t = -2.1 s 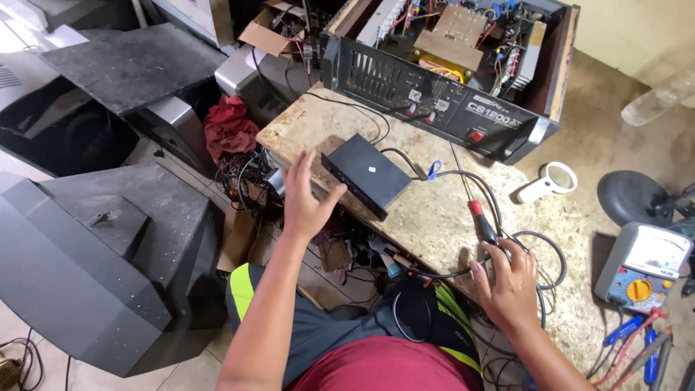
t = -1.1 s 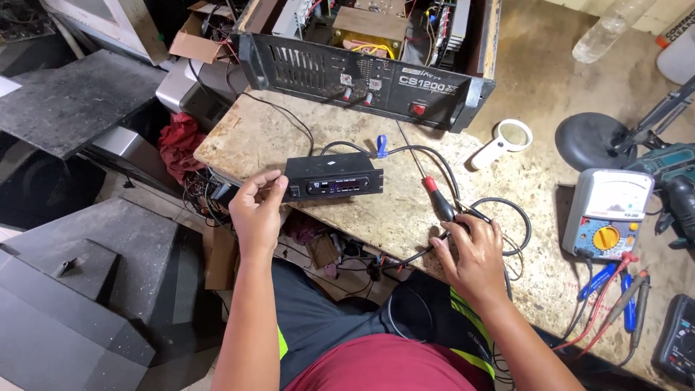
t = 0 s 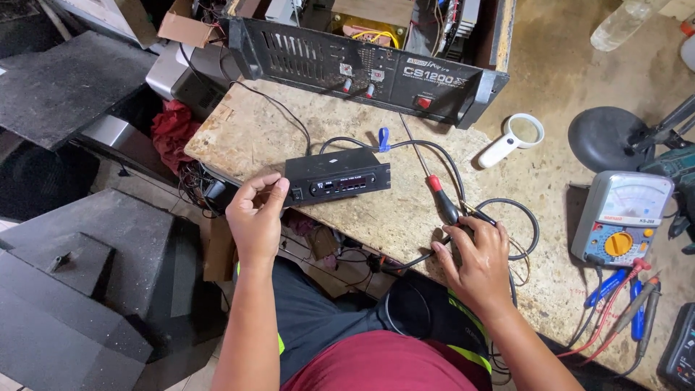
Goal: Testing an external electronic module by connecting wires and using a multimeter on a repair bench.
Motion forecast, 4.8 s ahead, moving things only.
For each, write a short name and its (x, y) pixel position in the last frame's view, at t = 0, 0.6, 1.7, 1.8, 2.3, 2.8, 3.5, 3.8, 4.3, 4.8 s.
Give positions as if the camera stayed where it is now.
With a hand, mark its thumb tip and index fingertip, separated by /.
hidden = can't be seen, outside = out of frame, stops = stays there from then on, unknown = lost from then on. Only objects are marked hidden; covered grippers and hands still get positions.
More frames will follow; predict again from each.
red and black screwdriver: (433, 182) (433, 182) (433, 182) (433, 182) (433, 182) (433, 182) (433, 182) (430, 184) (403, 218) (459, 201)
black audio cable with jack plugs: (467, 212) (467, 212) (467, 212) (467, 212) (467, 212) (469, 216) (467, 216) (464, 219) (477, 227) (493, 245)
left hand: (286, 181)/(279, 176) (286, 201)/(280, 197) (307, 222)/(305, 206) (308, 223)/(305, 207) (287, 204)/(286, 192) (257, 183)/(257, 177) (440, 257)/(440, 243) (462, 224)/(452, 205) (424, 245)/(413, 235) (481, 231)/(476, 214)
right hand: (435, 245)/(445, 229) (435, 246)/(445, 230) (436, 246)/(446, 230) (436, 245)/(446, 230) (440, 246)/(451, 230) (479, 240)/(485, 225) (495, 230)/(501, 214) (491, 239)/(498, 228) (517, 243)/(511, 226) (561, 239)/(552, 224)

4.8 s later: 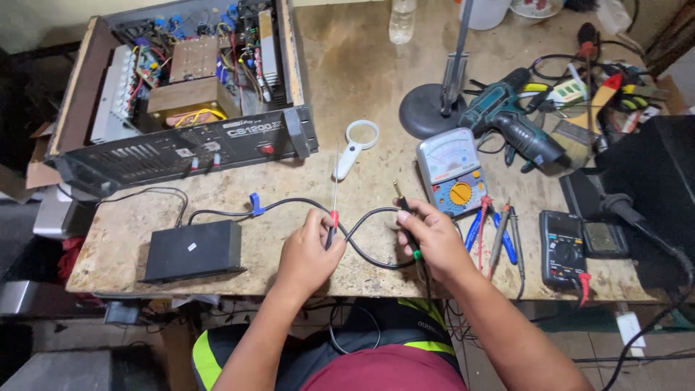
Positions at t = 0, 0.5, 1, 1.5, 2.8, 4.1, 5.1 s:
red and black screwdriver: (333, 217) (390, 158) stops
black audio cable with jack plugs: (375, 241) (390, 256) (364, 236) (352, 219) (343, 223) (348, 226) (348, 230)
analog multimeter with yellow dial: (452, 174) (452, 174) (452, 174) (452, 174) (452, 174) (438, 165) (430, 166)
left hand: (337, 240)/(329, 228) (388, 176)/(379, 173) (370, 201)/(356, 180) (359, 150)/(349, 129) (344, 145)/(348, 143) (340, 148)/(349, 148) (355, 150)/(363, 150)
right hand: (400, 216)/(392, 206) (409, 235)/(400, 226) (366, 177)/(362, 169) (375, 130)/(380, 121) (352, 151)/(350, 154) (408, 174)/(443, 122) (434, 184)/(429, 179)

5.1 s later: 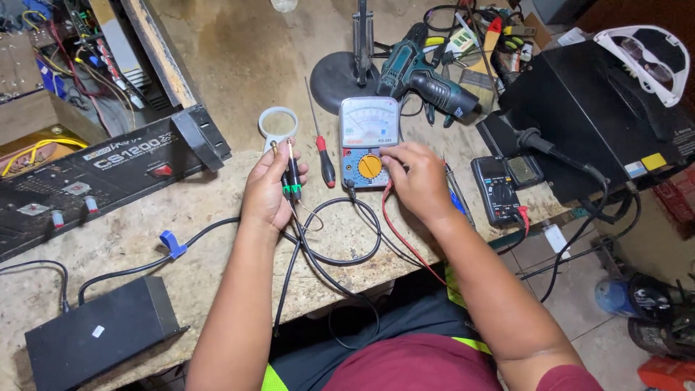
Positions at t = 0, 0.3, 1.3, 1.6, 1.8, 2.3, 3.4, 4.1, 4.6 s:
left hand: (285, 145)/(292, 141) (288, 146)/(294, 147) (281, 147)/(293, 150) (278, 147)/(292, 147) (279, 148)/(293, 148) (287, 153)/(297, 149) (286, 149)/(297, 147) (296, 150)/(299, 156) (294, 152)/(299, 159)
right hand: (381, 161)/(375, 157) (373, 167)/(373, 173) (368, 169)/(369, 170) (371, 167)/(374, 171) (367, 164)/(376, 172) (365, 171)/(368, 170) (367, 172)/(365, 167) (372, 171)/(373, 165) (366, 162)/(370, 164)

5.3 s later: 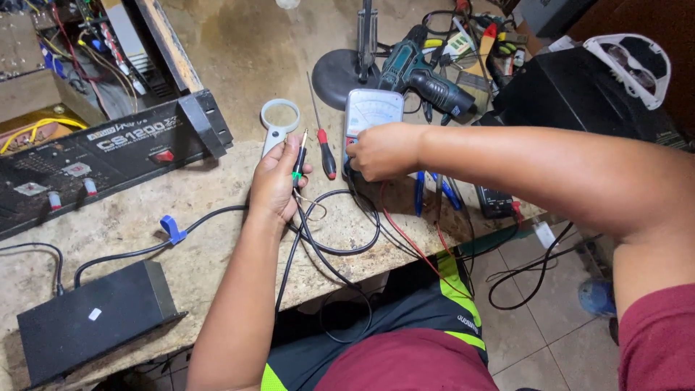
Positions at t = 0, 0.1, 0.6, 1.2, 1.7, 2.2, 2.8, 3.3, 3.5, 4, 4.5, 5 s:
pair of multimeter test probes: (446, 195) (446, 195) (446, 195) (446, 195) (446, 195) (446, 195) (446, 195) (457, 173) (456, 180) (393, 198) (366, 195) (369, 199)
left hand: (295, 134)/(303, 140) (296, 134)/(304, 139) (295, 133)/(304, 142) (296, 133)/(306, 139) (296, 135)/(305, 140) (267, 124)/(280, 127) (293, 132)/(303, 139) (299, 140)/(304, 139) (302, 141)/(305, 138) (330, 159)/(334, 153) (345, 173)/(342, 165) (341, 178)/(339, 173)
right hand: (373, 163)/(378, 165) (370, 161)/(376, 164) (361, 154)/(361, 146) (367, 155)/(370, 153) (427, 149)/(428, 148) (390, 156)/(389, 154) (372, 156)/(372, 158) (437, 187)/(453, 180) (445, 189)/(453, 188) (391, 204)/(397, 192) (362, 210)/(371, 200) (370, 211)/(371, 193)

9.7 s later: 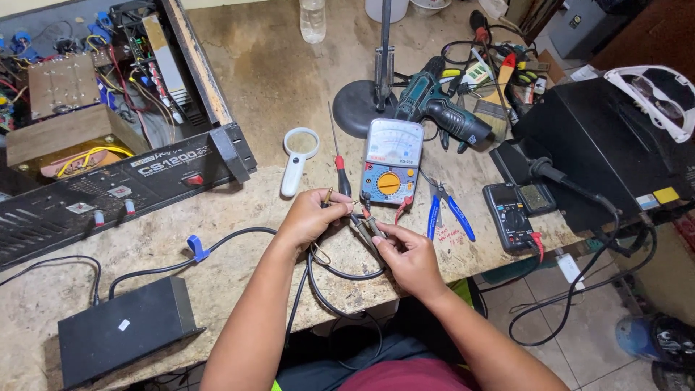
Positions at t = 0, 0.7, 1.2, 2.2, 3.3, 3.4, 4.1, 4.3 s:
pair of multimeter test probes: (368, 229) (368, 230) (369, 230) (385, 237) (371, 235) stops
right hand: (376, 239)/(374, 225) (376, 240)/(374, 226) (377, 240)/(376, 225) (379, 251)/(390, 246) (378, 242)/(370, 227) stops

